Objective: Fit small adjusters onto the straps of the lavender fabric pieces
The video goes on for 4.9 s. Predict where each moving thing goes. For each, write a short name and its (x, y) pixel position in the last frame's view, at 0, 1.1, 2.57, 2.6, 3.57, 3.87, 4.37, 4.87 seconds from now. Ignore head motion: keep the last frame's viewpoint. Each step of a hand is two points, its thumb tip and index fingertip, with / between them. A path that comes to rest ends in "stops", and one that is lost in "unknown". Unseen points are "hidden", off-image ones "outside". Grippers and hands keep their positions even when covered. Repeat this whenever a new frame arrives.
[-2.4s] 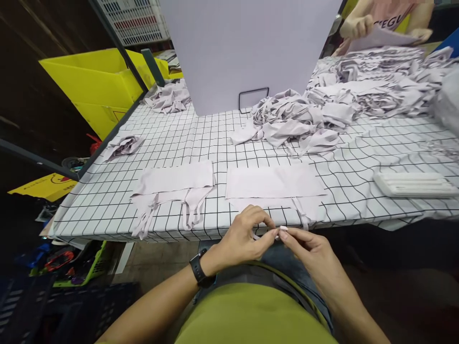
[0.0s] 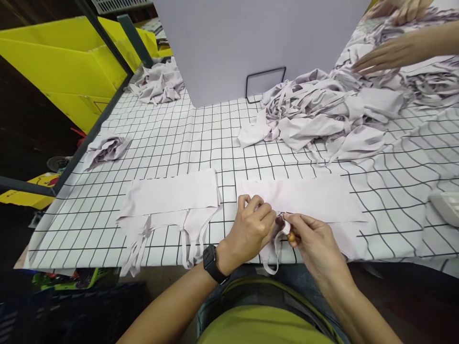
lavender fabric bra top with straps: (300, 205) (299, 206) (300, 211) (300, 210) (298, 212) (311, 224) hidden (74, 316)
left hand: (276, 217)/(272, 224) (274, 220)/(270, 226) (270, 215)/(267, 223) (269, 215)/(267, 222) (235, 184)/(238, 181) (237, 188)/(237, 188) (186, 304)/(180, 270) (61, 237)/(65, 232)
right hand: (279, 212)/(286, 227) (277, 215)/(284, 232) (272, 216)/(281, 229) (272, 216)/(280, 230) (333, 180)/(337, 179) (341, 183)/(343, 180) unknown

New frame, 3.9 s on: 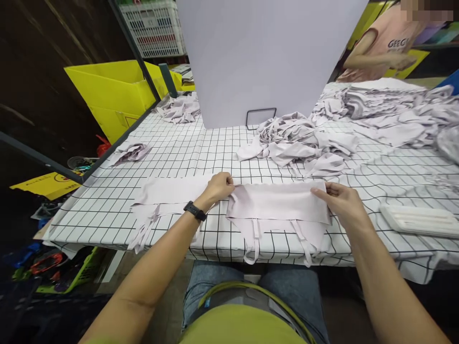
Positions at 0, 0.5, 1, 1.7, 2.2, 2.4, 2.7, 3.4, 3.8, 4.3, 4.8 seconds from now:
lavender fabric bra top with straps: (278, 206) hidden (136, 230) (166, 189) (164, 197) stops
lavender fabric bra top with straps: (249, 151) (249, 151) (249, 151) (249, 151) (250, 151) (248, 160) (252, 156) (286, 178) (293, 192) (305, 192) (298, 183)
left hand: (232, 191)/(233, 189) (193, 234)/(190, 221) (102, 204)/(102, 203) (148, 178)/(148, 177) (194, 171)/(199, 169) (226, 168)/(232, 166) (242, 166)/(248, 165) (280, 156)/(278, 155) (285, 148)/(278, 167) (270, 203)/(274, 216) (234, 182)/(238, 178)

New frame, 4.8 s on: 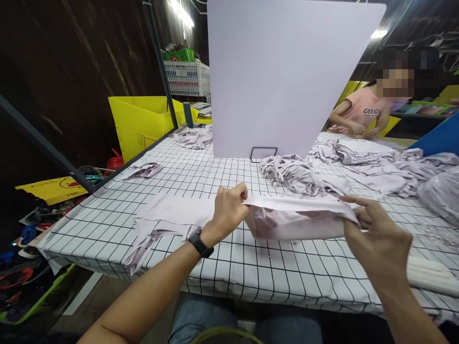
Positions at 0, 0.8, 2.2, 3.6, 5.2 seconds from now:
lavender fabric bra top with straps: (298, 216) (278, 239) (378, 321) (269, 253) (276, 320)
left hand: (239, 208)/(244, 205) (256, 254)/(250, 247) unknown
right hand: (343, 214)/(339, 198) (310, 257)/(308, 246) (457, 266)/(450, 254) (275, 227)/(273, 229) (321, 294)/(326, 292)

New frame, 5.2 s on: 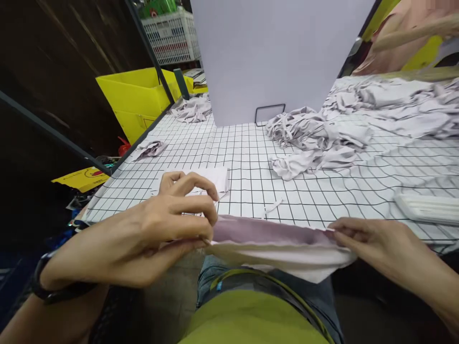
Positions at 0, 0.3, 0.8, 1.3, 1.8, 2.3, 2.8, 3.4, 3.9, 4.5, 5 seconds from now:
lavender fabric bra top with straps: (280, 248) (316, 188) hidden (320, 251) (288, 206) (296, 200) (290, 208) (284, 196) (281, 194) (288, 195) (291, 194)
left hand: (197, 233)/(207, 250) (231, 185)/(232, 186) (251, 235)/(212, 233) (261, 210)/(251, 204) (251, 179)/(244, 184) (277, 182)/(283, 182) (319, 175)/(319, 178) (355, 221)/(361, 205) (352, 231)/(361, 208) (352, 228)/(359, 207) (314, 199)/(324, 197)
right hand: (326, 232)/(332, 232) (426, 176)/(428, 178) unknown

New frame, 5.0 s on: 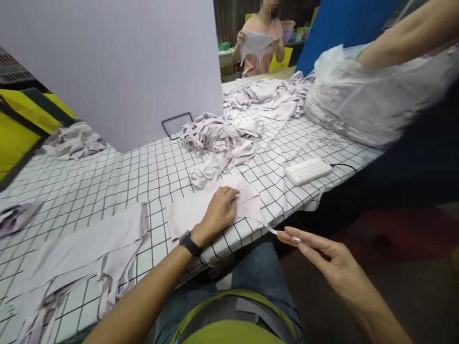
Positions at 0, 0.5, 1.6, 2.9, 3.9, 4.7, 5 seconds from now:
lavender fabric bra top with straps: (209, 208) (211, 205) (213, 206) (214, 200) (217, 205) (210, 213) (205, 219)
left hand: (234, 201)/(241, 195) (261, 223)/(269, 219) (234, 204)/(240, 203) (227, 207)/(228, 214) (205, 240)/(207, 239) (207, 248)/(207, 243) (219, 290)/(229, 280)
right hand: (296, 243)/(283, 228) (267, 218)/(261, 217) (252, 203)/(255, 212) (222, 206)/(236, 219) (207, 265)/(211, 267) (266, 339)/(263, 331) (255, 279)/(242, 273)

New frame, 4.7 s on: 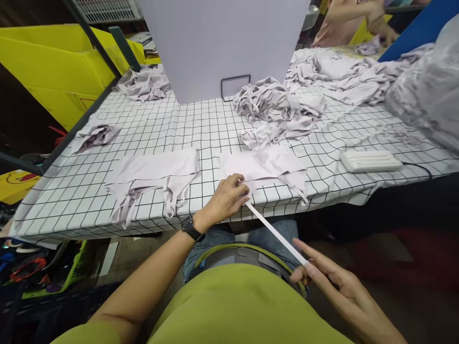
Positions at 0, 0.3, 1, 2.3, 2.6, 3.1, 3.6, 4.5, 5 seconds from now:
lavender fabric bra top with straps: (262, 167) (263, 166) (263, 163) (263, 158) stops
left hand: (247, 197)/(247, 194) (267, 220)/(278, 216) (273, 205)/(270, 188) (246, 175)/(247, 178) (247, 174)/(248, 179) (245, 175)/(246, 180) (244, 176)/(246, 182) (244, 177)/(244, 183) (245, 176)/(243, 185)
right hand: (300, 265)/(291, 265) (303, 221)/(287, 217) (270, 214)/(256, 218) (251, 168)/(251, 179) (249, 165)/(250, 177) (247, 166)/(249, 175) (246, 167)/(249, 176) (245, 167)/(250, 177) (245, 171)/(249, 181)

